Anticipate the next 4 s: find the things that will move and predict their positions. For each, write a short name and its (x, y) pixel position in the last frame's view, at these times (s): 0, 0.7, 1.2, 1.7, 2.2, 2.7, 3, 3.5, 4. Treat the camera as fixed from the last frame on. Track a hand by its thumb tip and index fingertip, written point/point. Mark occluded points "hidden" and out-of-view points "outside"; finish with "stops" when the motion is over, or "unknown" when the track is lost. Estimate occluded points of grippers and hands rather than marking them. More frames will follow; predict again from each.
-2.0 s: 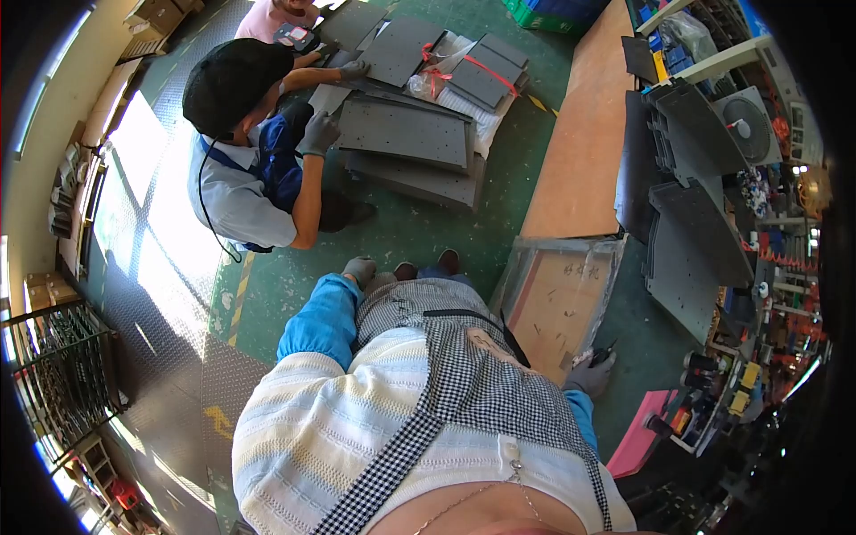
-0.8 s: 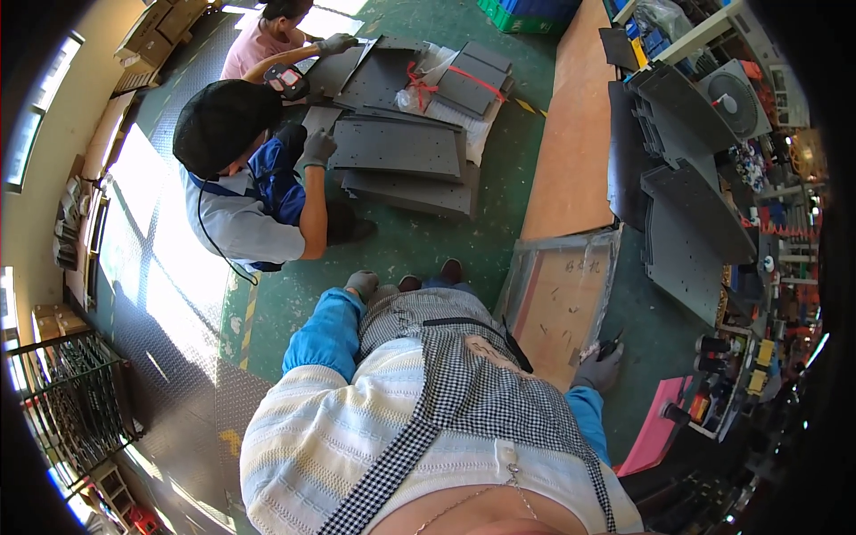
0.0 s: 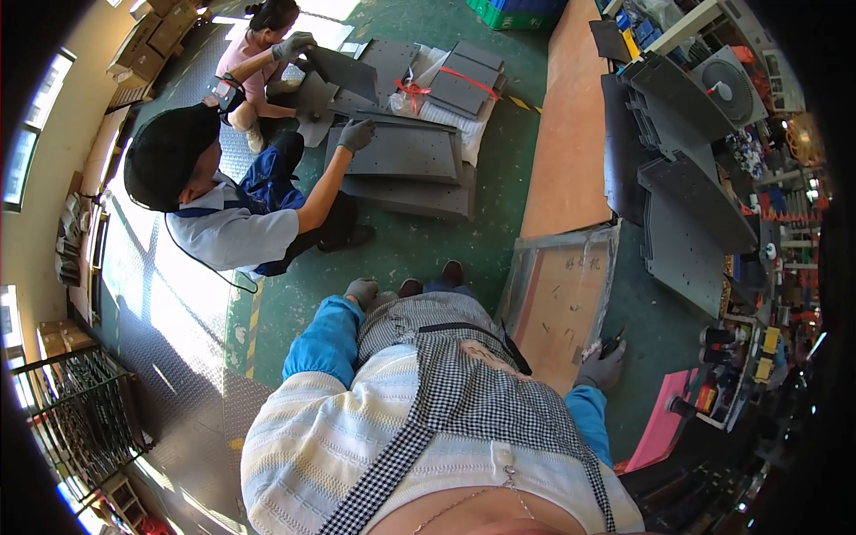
left hand: (372, 296)/(374, 293) (372, 294)/(376, 290) (375, 296)/(378, 293) (407, 165)/(392, 150) (433, 92)/(421, 84) (436, 178)/(437, 182) (422, 250)/(423, 255) (426, 267)/(426, 269) (413, 279)/(413, 274)

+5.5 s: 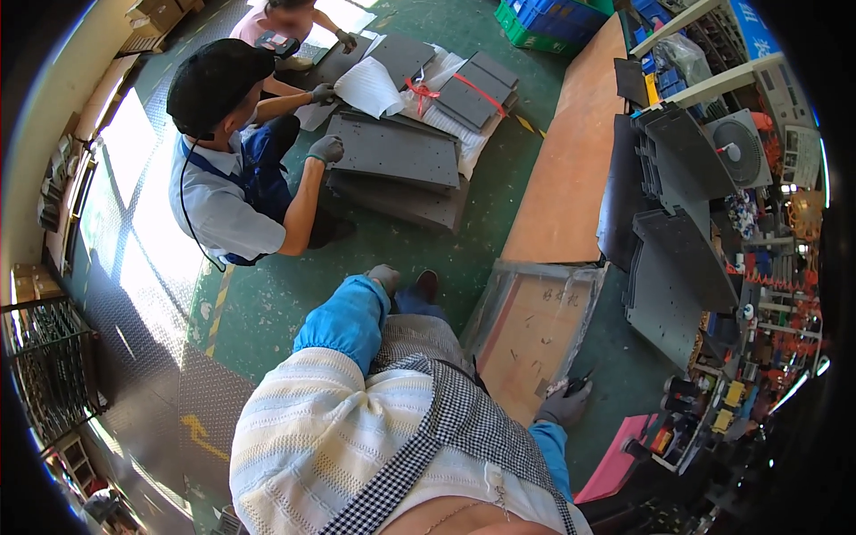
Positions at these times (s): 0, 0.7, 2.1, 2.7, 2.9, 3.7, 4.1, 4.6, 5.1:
left hand: (386, 289)/(393, 284) (394, 287)/(395, 285) (416, 191)/(406, 184) (413, 293)/(409, 291) (444, 294)/(439, 283) (385, 310)/(378, 313) (441, 303)/(438, 301) (385, 298)/(379, 297) (416, 294)/(414, 291)

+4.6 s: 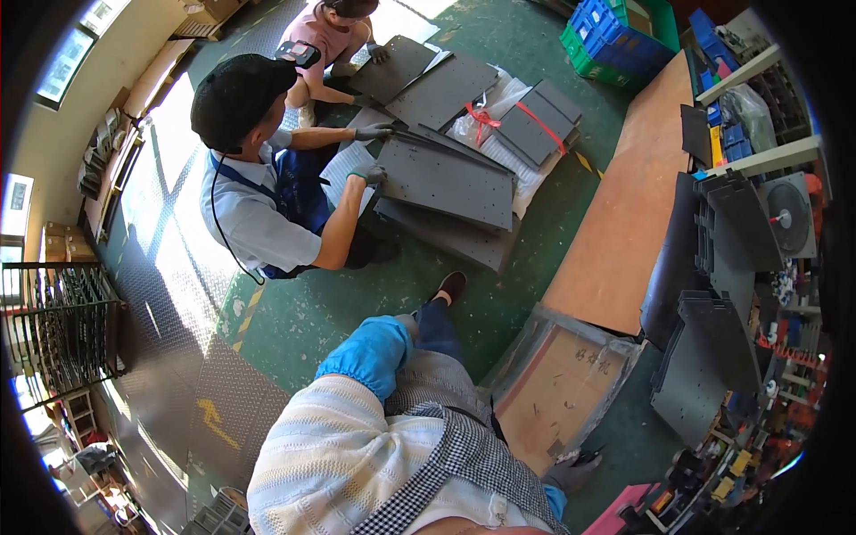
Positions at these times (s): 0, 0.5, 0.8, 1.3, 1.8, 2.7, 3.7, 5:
left hand: (417, 334)/(411, 331) (449, 337)/(448, 332) (425, 337)/(423, 333) (426, 343)/(424, 338) (418, 342)/(413, 335) (397, 332)/(396, 328) (417, 341)/(415, 336) (424, 339)/(422, 332)
right hand: (579, 454)/(598, 456) (578, 453)/(599, 452) (581, 453)/(602, 452) (580, 451)/(602, 451) (573, 452)/(599, 455) (581, 435)/(603, 432) (581, 452)/(603, 452) (579, 452)/(601, 453)

